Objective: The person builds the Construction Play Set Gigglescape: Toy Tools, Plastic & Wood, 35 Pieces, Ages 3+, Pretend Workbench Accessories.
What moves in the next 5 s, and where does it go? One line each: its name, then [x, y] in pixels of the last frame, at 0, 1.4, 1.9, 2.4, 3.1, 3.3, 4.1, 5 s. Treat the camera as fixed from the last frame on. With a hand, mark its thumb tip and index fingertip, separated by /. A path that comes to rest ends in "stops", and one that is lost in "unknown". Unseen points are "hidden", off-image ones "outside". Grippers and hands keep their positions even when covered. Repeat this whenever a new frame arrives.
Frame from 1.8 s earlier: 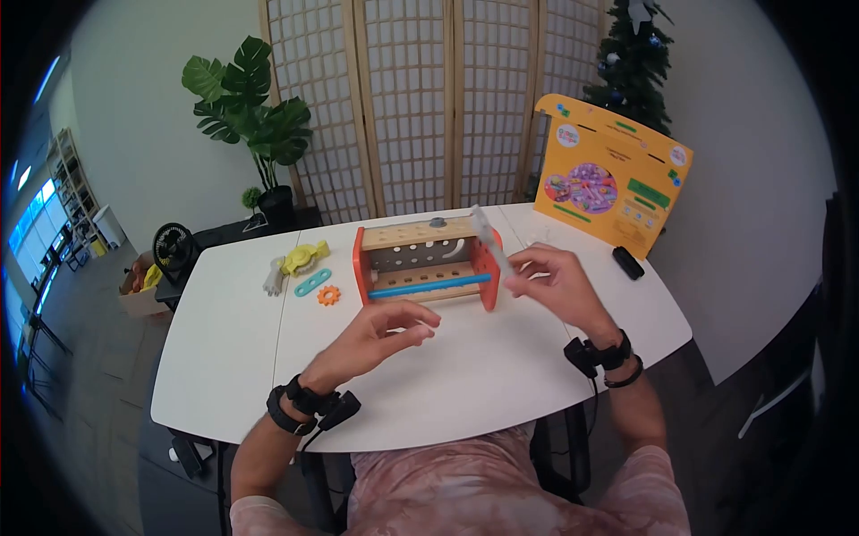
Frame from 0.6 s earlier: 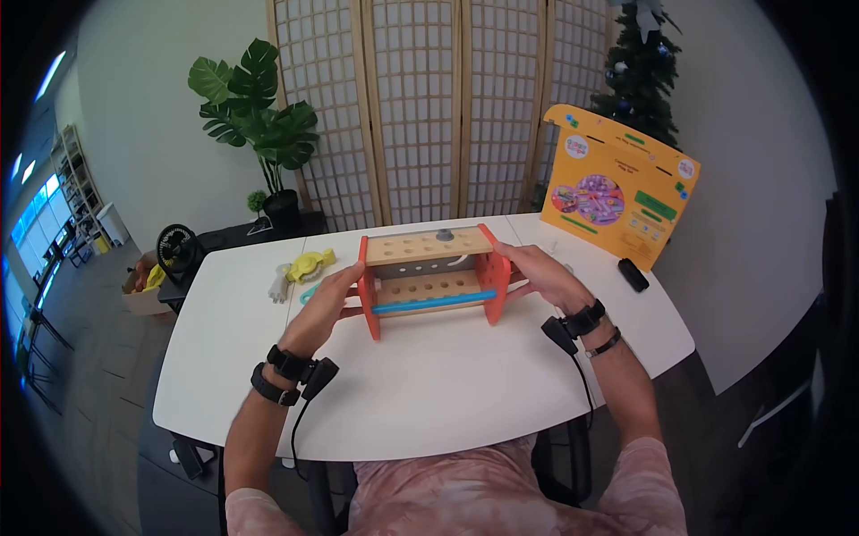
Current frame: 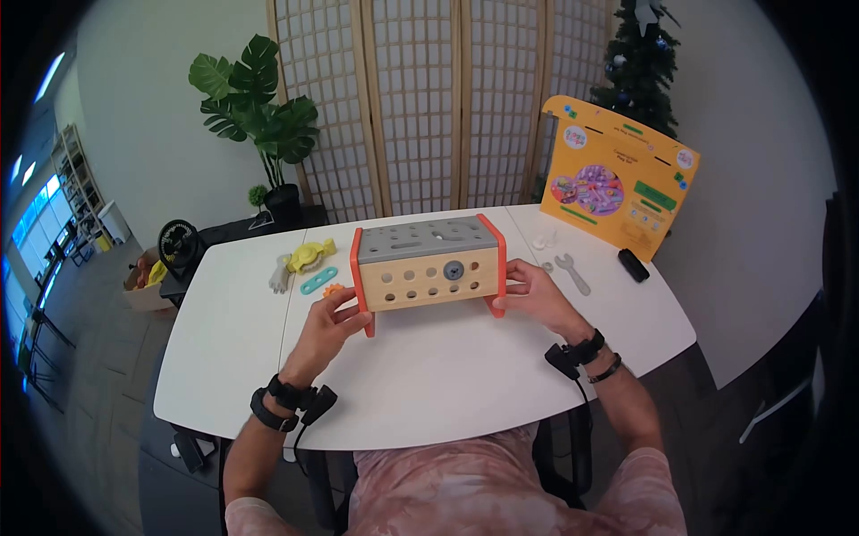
orange gear: [331, 289] [331, 289] [331, 289] [337, 290] [321, 273] [341, 269] [413, 284] [414, 283]
long white toy bolt: [552, 239] [552, 239] [551, 234] [547, 226] [531, 249] [518, 254] [421, 301] [415, 294]
left hand: [368, 313]/[364, 288] [307, 278]/[299, 259] [311, 278]/[312, 270] [336, 297]/[330, 285] [316, 271]/[317, 258] [331, 270]/[335, 253] [395, 286]/[405, 271] [388, 270]/[393, 246]
right hand: [496, 300]/[495, 274] [558, 237]/[561, 225] [550, 229]/[557, 229] [550, 225]/[548, 215] [544, 256]/[529, 246] [532, 266]/[520, 245] [430, 320]/[422, 306] [415, 305]/[419, 250]

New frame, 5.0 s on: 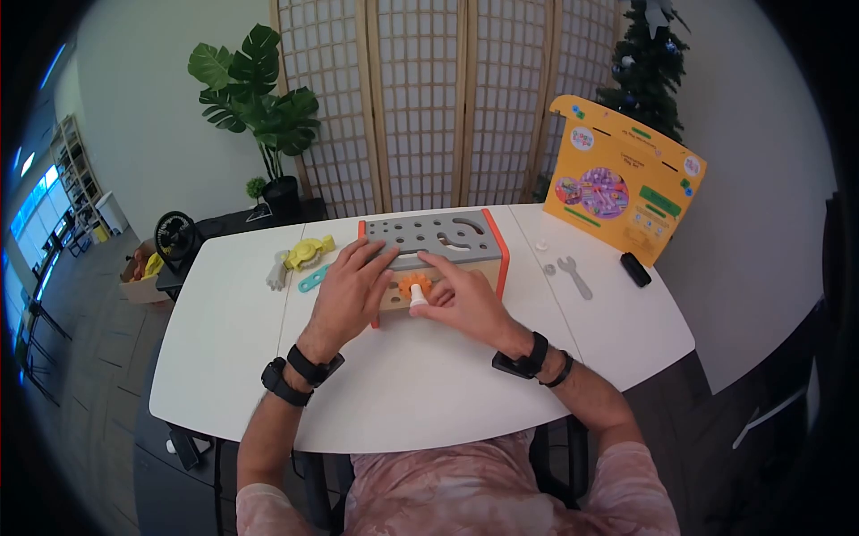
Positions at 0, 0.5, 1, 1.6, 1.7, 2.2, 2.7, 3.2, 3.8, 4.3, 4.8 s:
white toy screw: [541, 247] [541, 247] [541, 247] [541, 247] [541, 247] [541, 247] [541, 247] [541, 247] [541, 247] [527, 226] [513, 205]
left hand: [390, 272]/[395, 247] [387, 273]/[394, 247] [386, 273]/[395, 247] [386, 271]/[395, 246] [386, 271]/[395, 245] [388, 272]/[395, 246] [388, 273]/[395, 247] [332, 245]/[337, 220] [283, 275]/[263, 260] [318, 242]/[306, 220] [374, 263]/[364, 228]
right hand: [416, 308]/[422, 252] [415, 303]/[423, 255] [414, 298]/[421, 253] [414, 295]/[422, 249] [413, 295]/[422, 248] [423, 307]/[427, 267] [455, 306]/[467, 304] [504, 303]/[512, 306] [541, 289]/[546, 291] [548, 251]/[538, 244] [512, 209]/[513, 201]

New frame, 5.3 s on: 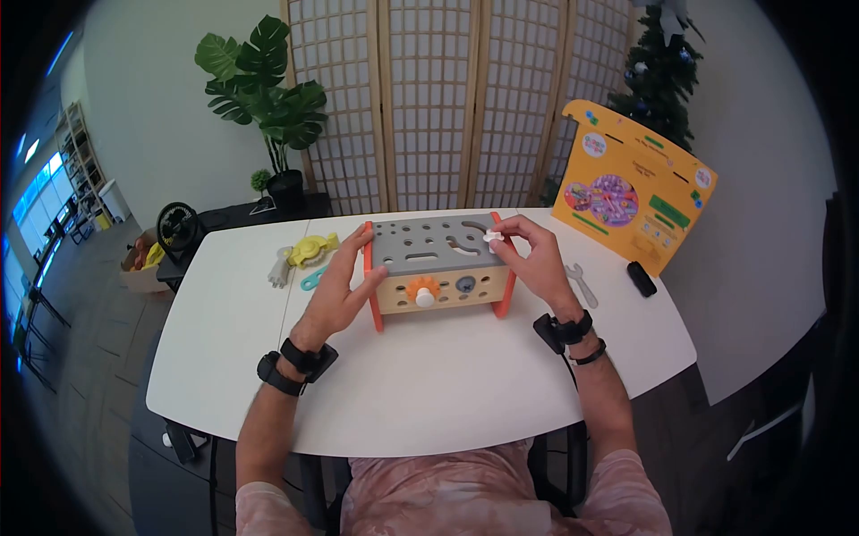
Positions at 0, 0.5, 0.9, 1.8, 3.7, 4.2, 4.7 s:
right hand: [494, 239]/[495, 231] [492, 246]/[499, 237] [500, 239]/[500, 235] [495, 243]/[496, 229] [501, 248]/[498, 231] [500, 250]/[499, 225] [480, 270]/[500, 213]

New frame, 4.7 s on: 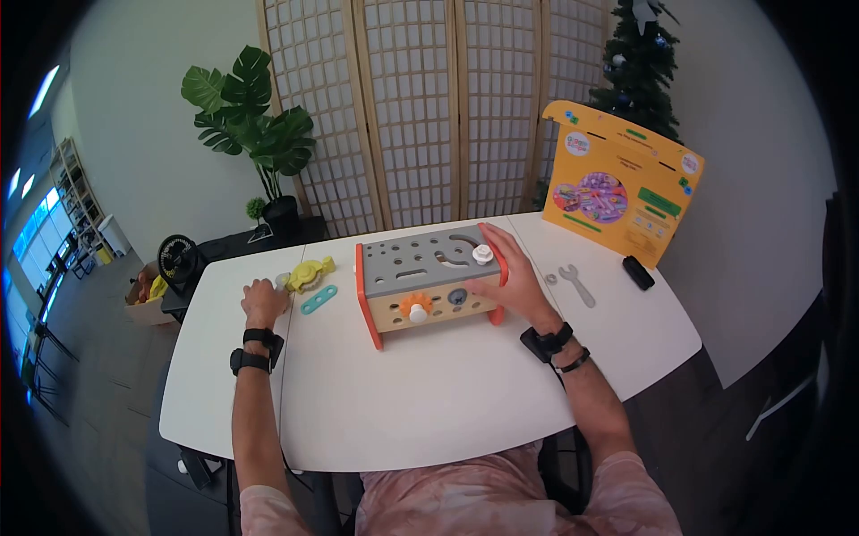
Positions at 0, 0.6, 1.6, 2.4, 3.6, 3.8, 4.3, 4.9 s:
yellow and gray toy saw: [305, 275] [300, 210] [366, 227] [375, 228] [388, 221] stops
left hand: [281, 290]/[267, 287] [311, 234]/[319, 239] [365, 243]/[368, 226] [371, 250]/[362, 246] [376, 247]/[364, 250] [375, 248]/[365, 250] [343, 272]/[335, 254] [301, 300]/[297, 294]

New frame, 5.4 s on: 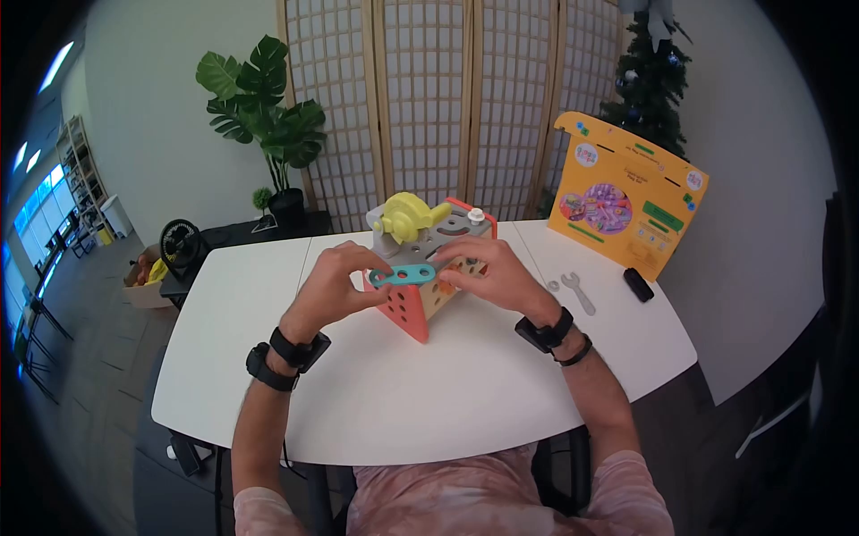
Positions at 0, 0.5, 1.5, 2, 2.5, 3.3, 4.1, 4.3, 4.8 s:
gray toy wrench: [578, 292] [578, 292] [578, 292] [578, 292] [578, 292] [578, 292] [544, 297] [510, 300] [463, 298]
small gray nut: [553, 285] [553, 285] [553, 285] [528, 293] [506, 300] [451, 319] stops
left hand: [388, 285]/[387, 269] [394, 281]/[401, 266] [394, 282]/[400, 263] [360, 285]/[360, 271] [351, 337]/[346, 331] [353, 353]/[347, 347] stops
right hand: [445, 275]/[440, 259] [440, 275]/[436, 264] [441, 271]/[435, 255] [521, 260]/[516, 251] [513, 318]/[512, 308] [538, 283]/[523, 274] [556, 293]/[556, 289] [524, 295]/[524, 291] [474, 289]/[473, 283]

